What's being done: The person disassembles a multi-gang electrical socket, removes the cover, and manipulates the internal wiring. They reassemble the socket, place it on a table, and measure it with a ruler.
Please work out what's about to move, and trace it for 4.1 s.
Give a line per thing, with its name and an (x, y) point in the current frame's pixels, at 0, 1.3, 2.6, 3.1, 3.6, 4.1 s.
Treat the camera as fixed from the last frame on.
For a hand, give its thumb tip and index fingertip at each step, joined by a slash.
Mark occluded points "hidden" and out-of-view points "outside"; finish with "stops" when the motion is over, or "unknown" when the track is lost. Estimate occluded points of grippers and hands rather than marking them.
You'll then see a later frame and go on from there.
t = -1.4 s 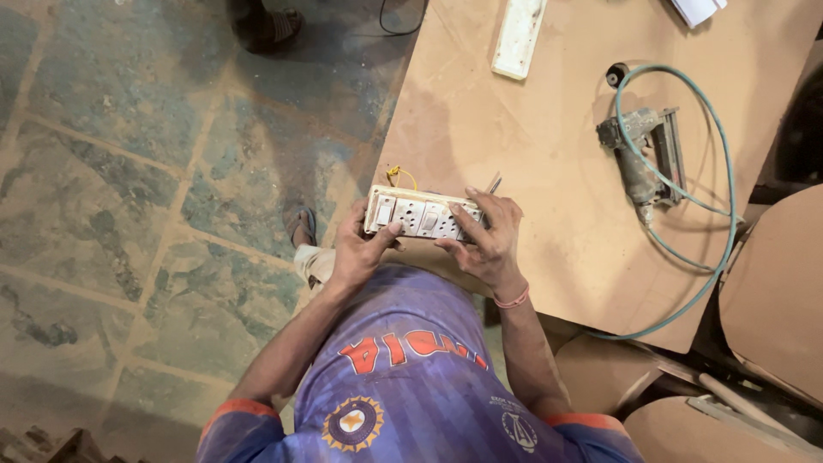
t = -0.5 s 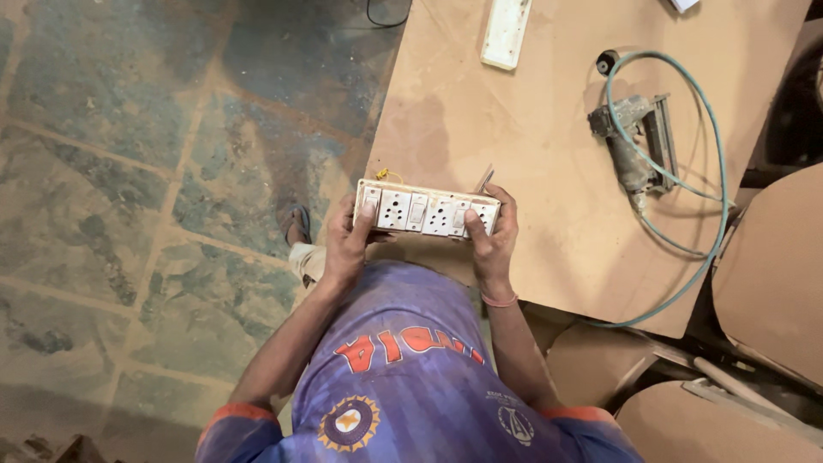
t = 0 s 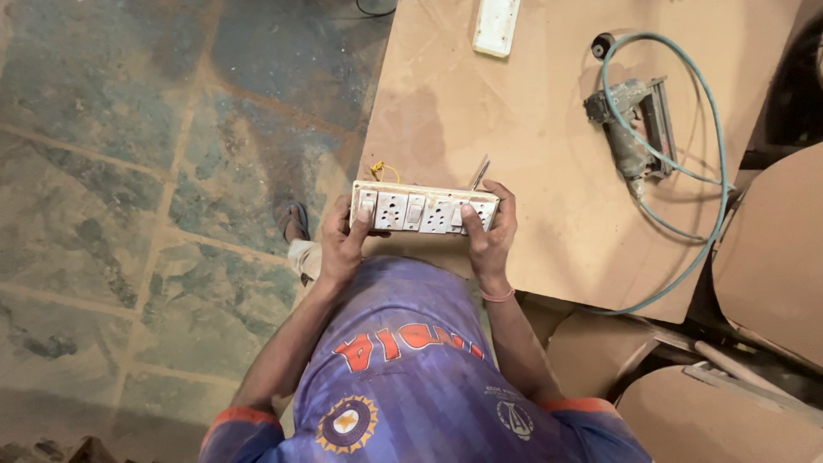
red-handled screwdriver: (478, 175) (494, 195) (554, 220) stops
left hand: (363, 209)/(372, 197) (391, 197)/(369, 168) (360, 270)/(347, 272) (405, 283)/(390, 280) (490, 320)/(480, 328) (463, 343)/(458, 347)
right hand: (465, 205)/(485, 182) (484, 209)/(498, 194) (447, 308)/(442, 309) (461, 318)/(450, 299) (449, 339)/(454, 317) (421, 361)/(415, 343)

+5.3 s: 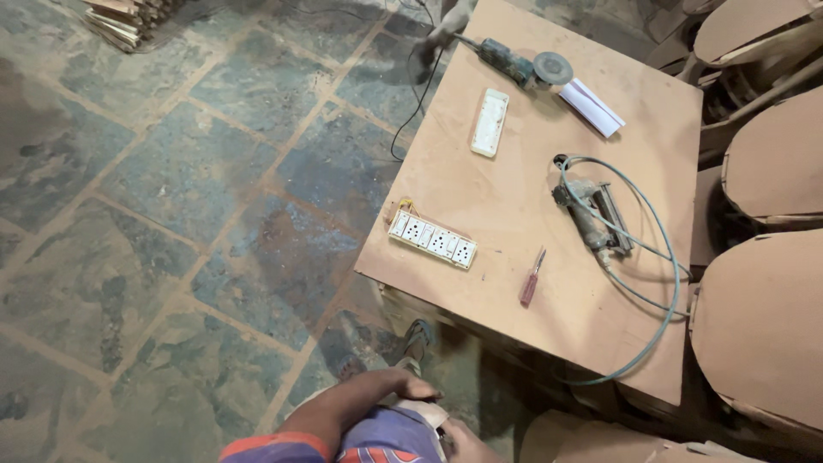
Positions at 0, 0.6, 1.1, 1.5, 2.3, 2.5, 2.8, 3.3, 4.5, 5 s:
blue and silver tape measure: hidden (471, 426) (518, 353) (497, 306) (508, 282) (497, 281) (484, 267) (499, 271) (507, 277) (508, 279)
left hand: (454, 398)/(442, 408) (456, 423)/(449, 420) (507, 346)/(497, 355) (493, 297)/(488, 306) (403, 249)/(395, 228) (403, 241)/(389, 218) (403, 243)/(392, 224) (400, 248)/(395, 234) (395, 250)/(391, 236) (394, 252)/(391, 237)
right hand: (435, 425)/(431, 396) (458, 408)/(471, 399) (535, 345)/(517, 340) (493, 317)/(498, 287) (501, 276)/(503, 277) (489, 275)/(493, 277) (475, 265)/(479, 266) (488, 269)/(496, 272) (498, 276)/(504, 279) (498, 276)/(504, 281)

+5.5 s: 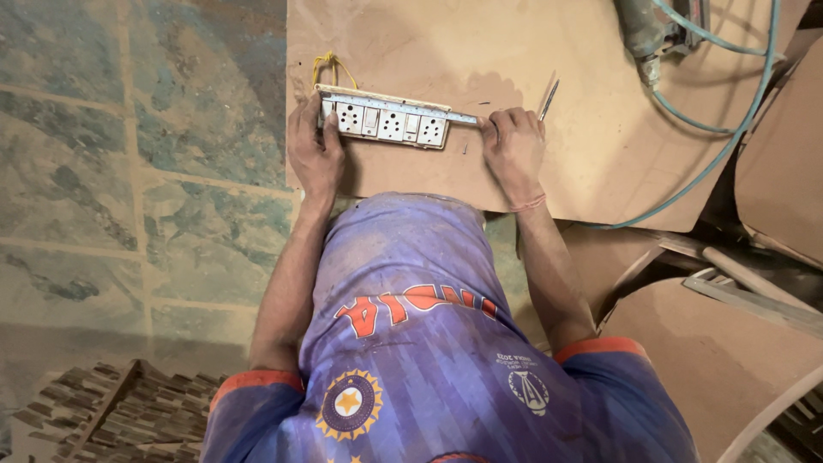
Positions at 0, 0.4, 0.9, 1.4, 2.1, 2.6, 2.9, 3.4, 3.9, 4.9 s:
white multi-gang socket board: (383, 117) (383, 117) (381, 119) (381, 120) (381, 122) (379, 122) (379, 123) (378, 125) (380, 123) (389, 135)
blue and silver tape measure: (496, 125) (495, 124) (494, 125) (494, 123) (497, 122) (495, 123) (495, 125) (495, 126) (495, 129) (485, 202)
left hand: (330, 117)/(317, 95) (329, 119)/(316, 95) (328, 115)/(314, 100) (316, 97)/(311, 103) (317, 99)/(313, 105) (315, 99)/(312, 107) (314, 100)/(311, 108) (314, 105)/(311, 112) (315, 102)/(311, 110) (377, 169)/(343, 116)
right hand: (482, 120)/(492, 122) (479, 119)/(490, 122) (475, 121)/(487, 123) (476, 120)/(488, 121) (476, 119)/(491, 120) (476, 120)/(489, 120) (475, 120)/(488, 122) (474, 121)/(488, 123) (474, 123)/(488, 126) (485, 185)/(485, 200)

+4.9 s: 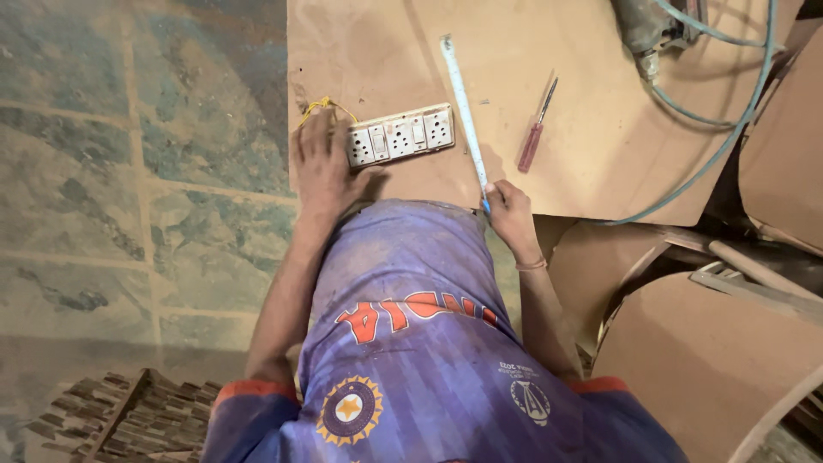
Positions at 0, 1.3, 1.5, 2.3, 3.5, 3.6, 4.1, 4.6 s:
white multi-gang socket board: (390, 138) (381, 121) stops
blue and silver tape measure: (487, 202) (509, 203) stops
left hand: (379, 172)/(344, 119) (414, 124)/(396, 75) (415, 127)/(399, 77) (415, 128)/(411, 72) stops
right hand: (487, 185)/(488, 200) (506, 195)/(510, 202) (505, 193)/(508, 202) (510, 187)/(516, 193) (512, 186)/(518, 193) (512, 187)/(518, 193) (512, 189)/(518, 195) (509, 192)/(511, 197)

